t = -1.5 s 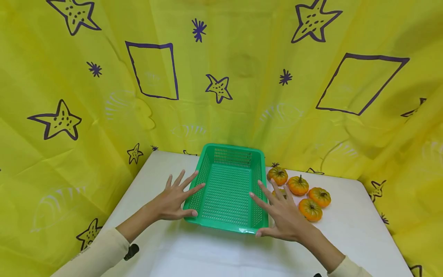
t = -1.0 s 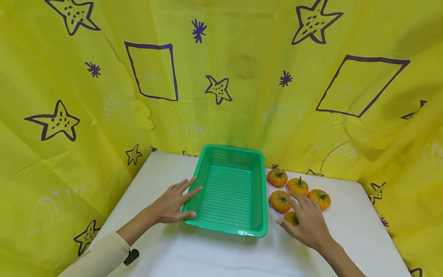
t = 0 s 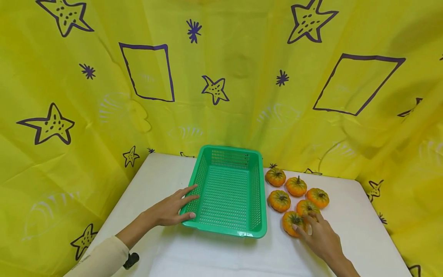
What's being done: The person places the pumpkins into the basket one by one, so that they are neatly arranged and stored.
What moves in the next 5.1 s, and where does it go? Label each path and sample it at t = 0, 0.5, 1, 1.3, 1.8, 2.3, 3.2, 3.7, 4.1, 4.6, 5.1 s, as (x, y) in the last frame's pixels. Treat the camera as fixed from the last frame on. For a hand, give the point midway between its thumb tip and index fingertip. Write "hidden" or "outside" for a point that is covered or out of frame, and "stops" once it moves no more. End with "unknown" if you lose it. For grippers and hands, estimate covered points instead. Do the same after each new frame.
small orange pumpkin: (294, 223) (294, 223) (294, 223) (293, 223) (292, 218) (289, 199) (270, 179) (266, 176) (261, 174) (255, 169) (250, 164)
right hand: (303, 224) (301, 225) (300, 226) (299, 226) (298, 219) (294, 199) (276, 179) (271, 176) (267, 172) (260, 167) (255, 161)

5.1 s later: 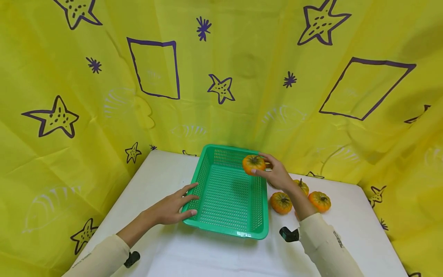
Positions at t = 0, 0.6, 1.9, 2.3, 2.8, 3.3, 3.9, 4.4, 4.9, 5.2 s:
small orange pumpkin: (254, 165) (244, 163) (230, 164) (227, 165) (224, 166) (223, 169) (222, 171) (220, 170) stops
right hand: (259, 162) (250, 160) (235, 162) (232, 163) (230, 164) (229, 167) (229, 170) (227, 169) stops

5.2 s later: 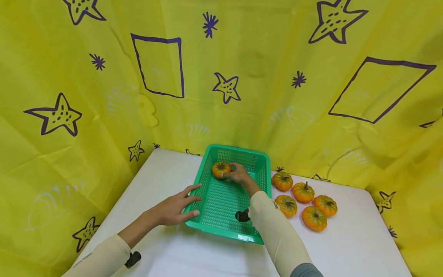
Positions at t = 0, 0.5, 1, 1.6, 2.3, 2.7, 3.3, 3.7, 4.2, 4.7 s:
right hand: (228, 170) (229, 169) (233, 162) (243, 152) (269, 163) (283, 179) (295, 197) (294, 202) (290, 205) (290, 206)

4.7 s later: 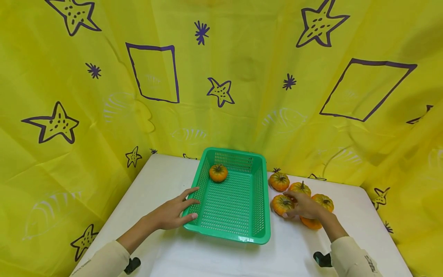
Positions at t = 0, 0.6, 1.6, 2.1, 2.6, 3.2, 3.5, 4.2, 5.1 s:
small orange pumpkin: (282, 205) (283, 201) (273, 185) (265, 180) (253, 180) (243, 181) (239, 182) (237, 179) (230, 177)
right hand: (286, 205) (286, 198) (277, 182) (269, 178) (256, 177) (246, 178) (241, 179) (239, 176) (232, 175)

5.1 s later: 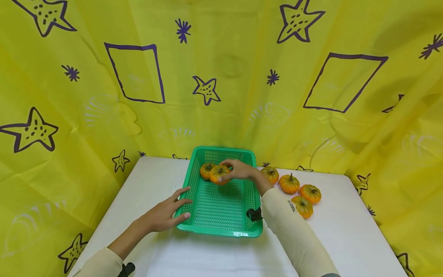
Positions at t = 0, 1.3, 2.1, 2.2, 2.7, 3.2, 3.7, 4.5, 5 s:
small orange pumpkin: (220, 175) (215, 184) (211, 187) (211, 187) (208, 188) stops
right hand: (222, 172) (219, 182) (214, 187) (214, 187) (214, 187) (213, 188) (212, 188) (216, 180) (234, 165)

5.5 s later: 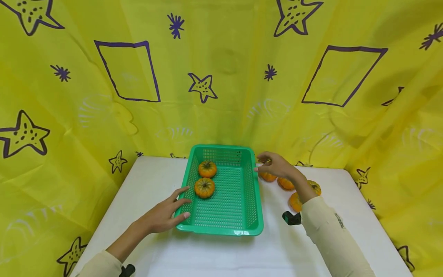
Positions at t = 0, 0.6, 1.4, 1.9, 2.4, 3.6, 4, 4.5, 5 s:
small orange pumpkin: (298, 202) (298, 202) (298, 202) (302, 203) (301, 203) (296, 188) (285, 180) (273, 172) (265, 169)
right hand: (260, 164) (289, 178) (302, 198) (306, 201) (306, 202) (300, 185) (288, 177) (277, 170) (267, 166)

